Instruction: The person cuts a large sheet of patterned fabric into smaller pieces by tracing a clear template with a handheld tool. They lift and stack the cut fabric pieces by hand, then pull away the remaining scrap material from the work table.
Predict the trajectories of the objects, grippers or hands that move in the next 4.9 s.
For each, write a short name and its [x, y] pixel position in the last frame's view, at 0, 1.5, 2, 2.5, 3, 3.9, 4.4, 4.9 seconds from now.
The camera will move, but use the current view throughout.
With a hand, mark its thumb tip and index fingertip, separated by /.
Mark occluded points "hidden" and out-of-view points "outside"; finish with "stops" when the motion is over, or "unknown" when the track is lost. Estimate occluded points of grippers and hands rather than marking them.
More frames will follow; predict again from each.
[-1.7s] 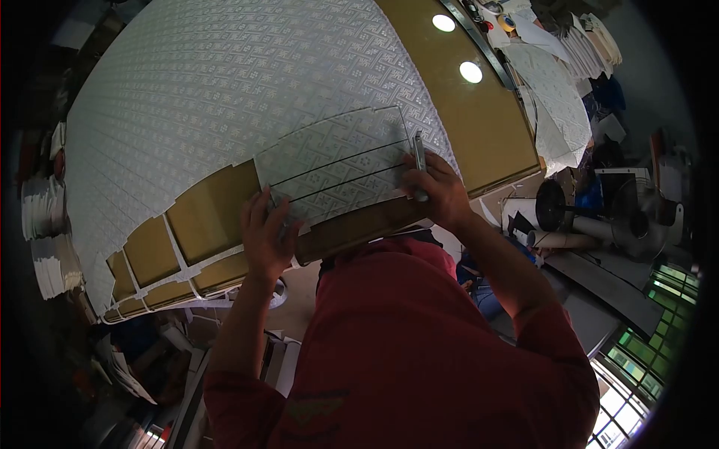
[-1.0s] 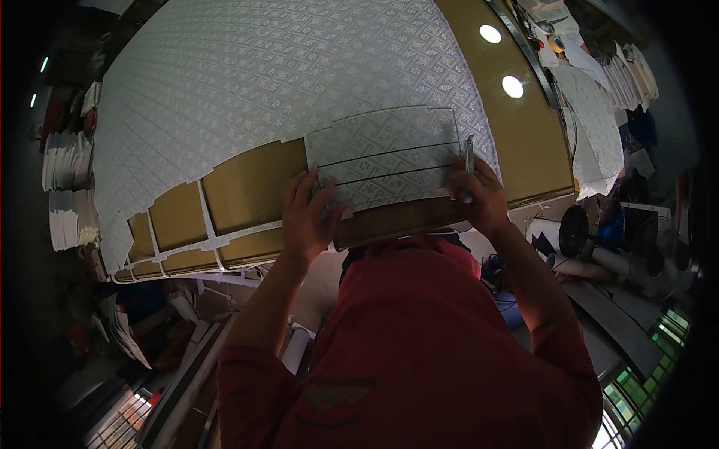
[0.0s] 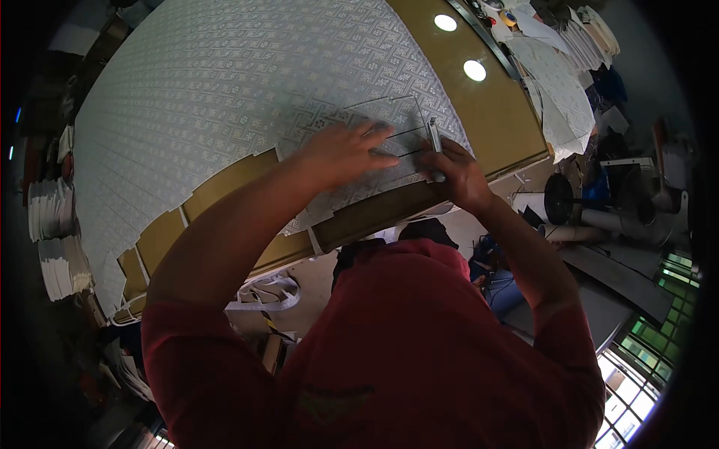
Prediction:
clear plastic template with black lines: [357, 155] [375, 151] [375, 150] [363, 150] [363, 151] [368, 151] [361, 151] [360, 150]
metal craft knife: [436, 144] [467, 154] [462, 157] [460, 173] [457, 190] [459, 178] [433, 110] [441, 100]
left hand: [338, 173]/[393, 159] [353, 166]/[407, 167] [366, 167]/[405, 166] [369, 164]/[404, 165] [342, 175]/[409, 168] [332, 178]/[406, 164] [335, 174]/[406, 164] [365, 166]/[407, 162]
right hand: [430, 175]/[428, 161] [462, 165]/[458, 159] [457, 167]/[456, 161] [325, 228]/[320, 224] [448, 193]/[449, 182] [451, 175]/[456, 171] [425, 108]/[431, 105] [436, 103]/[437, 98]

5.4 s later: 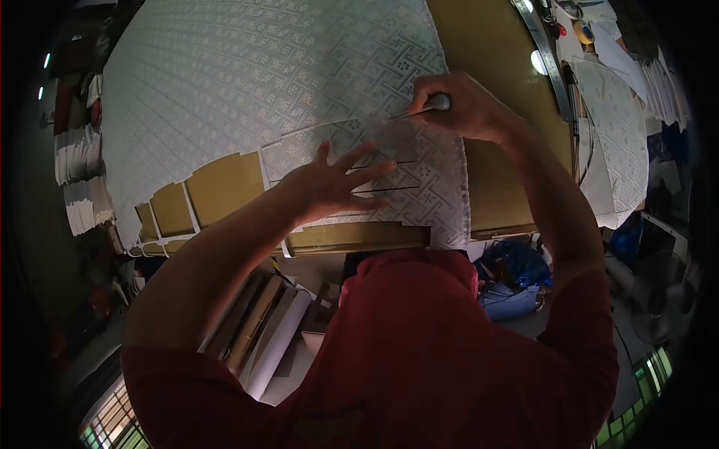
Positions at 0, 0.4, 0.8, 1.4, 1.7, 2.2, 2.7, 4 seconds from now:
clear plastic template with black lines: [343, 171] [340, 171] [334, 174] [334, 171] [336, 175] [335, 176] [330, 171] [328, 174]
metal craft knife: [425, 108] [434, 118] [412, 144] [393, 142] [407, 123] [288, 123] [282, 114] [269, 124]
left hand: [340, 196]/[384, 203] [336, 197]/[383, 203] [349, 198]/[384, 202] [363, 200]/[387, 195] [356, 204]/[383, 202] [371, 211]/[394, 182] [364, 212]/[386, 199] [380, 210]/[395, 171]
right hand: [417, 122]/[414, 113] [422, 129]/[420, 120] [400, 141]/[408, 134] [383, 141]/[394, 136] [397, 124]/[403, 116] [292, 128]/[290, 121] [281, 123]/[280, 115] [267, 131]/[268, 126]

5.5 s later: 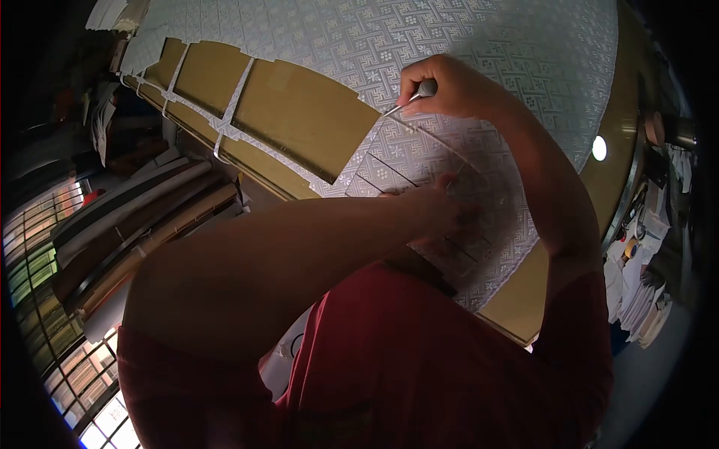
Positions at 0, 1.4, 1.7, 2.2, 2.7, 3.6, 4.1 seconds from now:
clear plastic template with black lines: [418, 193] [434, 203] [434, 202] [433, 194] [496, 109] [376, 10] [376, 10]
metal craft knife: [412, 98] [543, 236] [520, 252] [504, 248] [548, 173] [515, 171] [526, 239]
cut patterned fabric piece: hidden [431, 201] [431, 201] [431, 201] [432, 197] [306, 138] [312, 134]
left hand: [442, 254]/[473, 239] [359, 189]/[360, 166] [372, 192]/[369, 154] [369, 168]/[368, 143] [382, 180]/[369, 161] [257, 172]/[254, 164] [259, 175]/[258, 164]
right hand: [406, 105]/[404, 94] [542, 245]/[545, 233] [511, 251]/[513, 240] [456, 260]/[476, 248] [509, 172]/[534, 160] [489, 172]/[502, 162] [500, 231]/[511, 231]

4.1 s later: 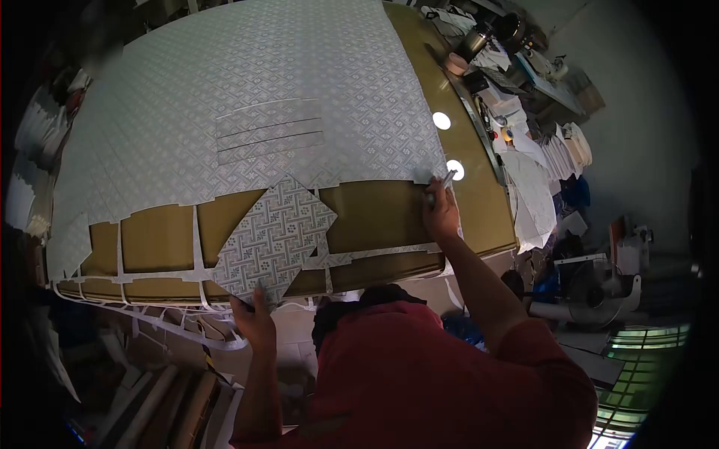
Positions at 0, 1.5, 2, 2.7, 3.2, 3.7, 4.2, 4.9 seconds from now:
metal craft knife: [443, 184] [414, 251] [235, 321] [117, 288] [101, 306] [93, 331] [78, 287] [90, 229]
cut patterned fabric piece: [273, 239] [290, 375] [211, 420] [128, 414] [101, 389] [83, 376] [71, 339] [78, 245]
left hand: [255, 291]/[248, 286] [298, 419]/[284, 411] outside [148, 441]/[145, 441] [114, 417]/[111, 415] [94, 404]/[92, 401] [74, 369]/[72, 365] [59, 264]/[54, 256]
right hand: [427, 197]/[432, 189] [388, 250]/[393, 239] [228, 325]/[224, 313] [119, 294]/[112, 286] [102, 309]/[95, 299] [96, 333]/[89, 324] [80, 291]/[75, 282] [89, 234]/[88, 224]

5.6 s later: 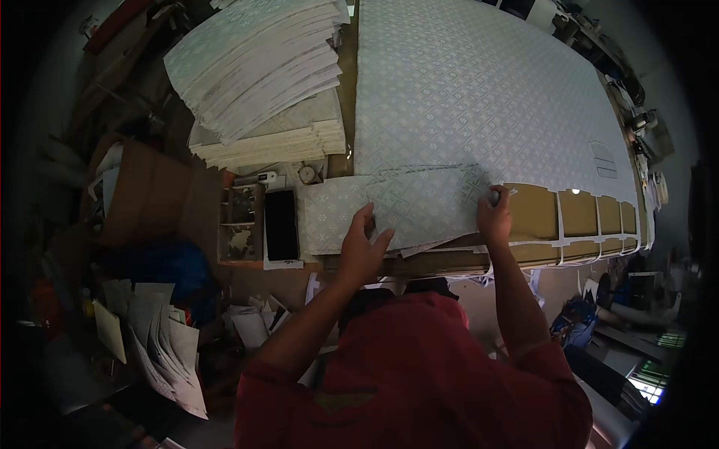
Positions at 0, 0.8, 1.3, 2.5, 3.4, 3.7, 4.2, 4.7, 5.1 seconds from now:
metal craft knife: [499, 196] [490, 203] [444, 211] [490, 196] [476, 212] [484, 207] [485, 221] [497, 220] [492, 209]
cut patterned fabric piece: [427, 208] [424, 211] [368, 220] hidden hidden hidden hidden hidden hidden
small stack of cut fabric pieces: [422, 211] [419, 214] [366, 223] [403, 212] [407, 216] [401, 200] [232, 17] [236, 26] [236, 26]
left hand: [390, 232]/[369, 205] [393, 223]/[372, 209] [325, 229]/[306, 217] [363, 237]/[349, 211] [367, 241]/[356, 228] [354, 226]/[345, 209] [168, 27]/[166, 35] [139, 88]/[144, 96] [365, 252]/[365, 239]
right hand: [481, 199]/[491, 189] [471, 210]/[483, 197] [425, 221]/[433, 205] [466, 207]/[480, 184] [456, 217]/[470, 199] [459, 212]/[476, 192] [465, 224]/[478, 212] [476, 228]/[487, 217] [465, 219]/[475, 208]

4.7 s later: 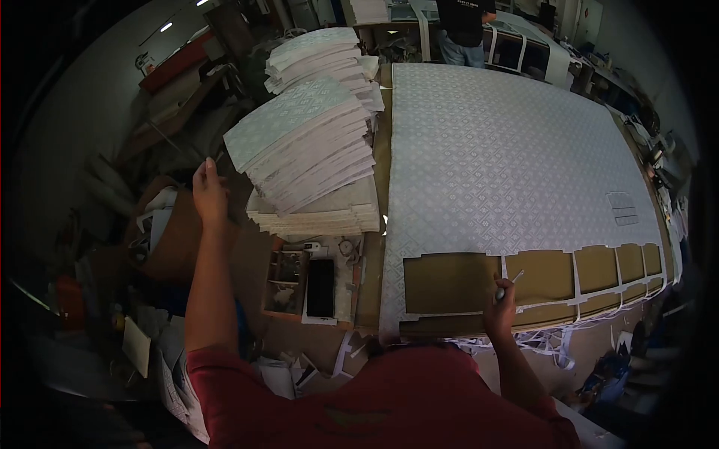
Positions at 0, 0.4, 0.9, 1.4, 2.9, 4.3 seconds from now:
metal craft knife: [508, 285] [504, 276] [497, 273] [502, 271] outside outside
left hand: [213, 159]/[214, 164] [389, 313]/[390, 303] [401, 329]/[402, 324] [404, 331]/[406, 323] [513, 338]/[537, 319] [539, 406]/[546, 395]
right hand: [490, 293]/[499, 283] [480, 286]/[489, 276] [475, 286]/[483, 275] [475, 284]/[486, 276] [514, 446]/[521, 446] outside

